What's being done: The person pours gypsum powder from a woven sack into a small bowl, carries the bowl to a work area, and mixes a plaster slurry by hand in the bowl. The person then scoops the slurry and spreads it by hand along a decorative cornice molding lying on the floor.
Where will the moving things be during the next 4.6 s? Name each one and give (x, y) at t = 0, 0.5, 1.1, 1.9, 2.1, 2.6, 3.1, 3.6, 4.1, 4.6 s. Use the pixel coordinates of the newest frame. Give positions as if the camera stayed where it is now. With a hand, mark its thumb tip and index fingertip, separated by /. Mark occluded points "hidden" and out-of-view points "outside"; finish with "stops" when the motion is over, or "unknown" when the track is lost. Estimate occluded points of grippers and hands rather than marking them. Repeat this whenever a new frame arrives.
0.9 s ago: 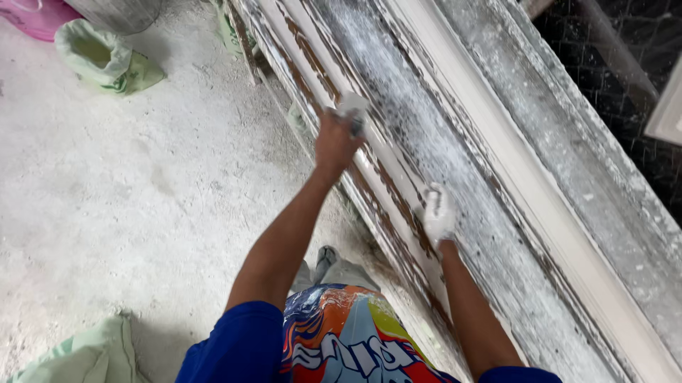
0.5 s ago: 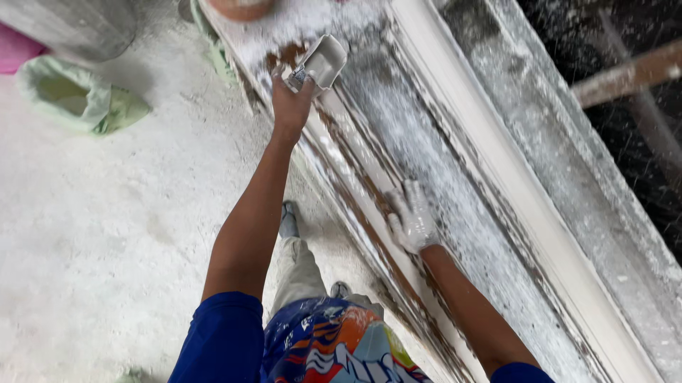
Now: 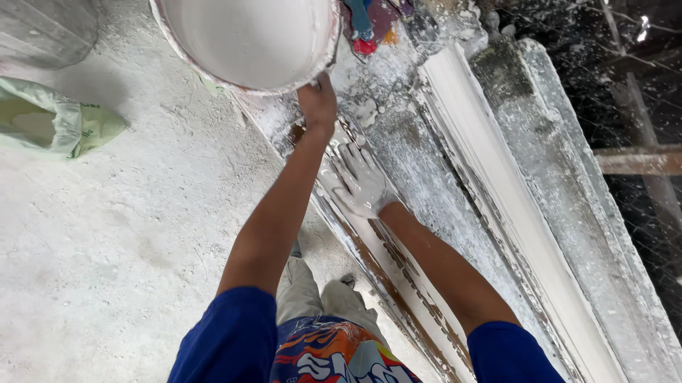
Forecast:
left hand: (323, 67)/(322, 68) (264, 197)/(246, 176) (349, 289)/(331, 268) outside outside outside outside outside outside outside
right hand: (338, 188)/(338, 158) (331, 175)/(331, 138) (398, 276)/(401, 243) outside outside outside outside outside outside outside

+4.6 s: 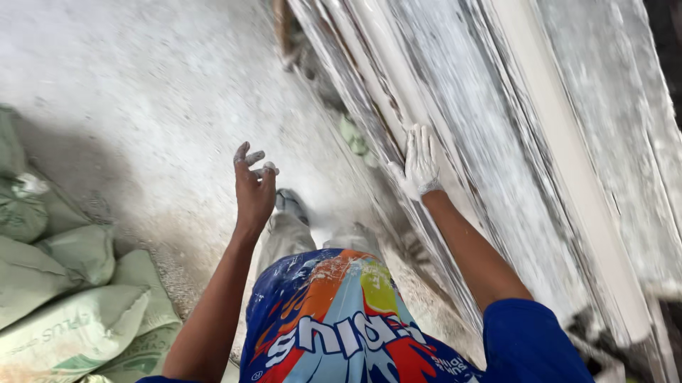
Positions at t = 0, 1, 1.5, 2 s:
left hand: (268, 169)/(246, 145) outside outside outside
right hand: (390, 164)/(414, 129) outside outside outside

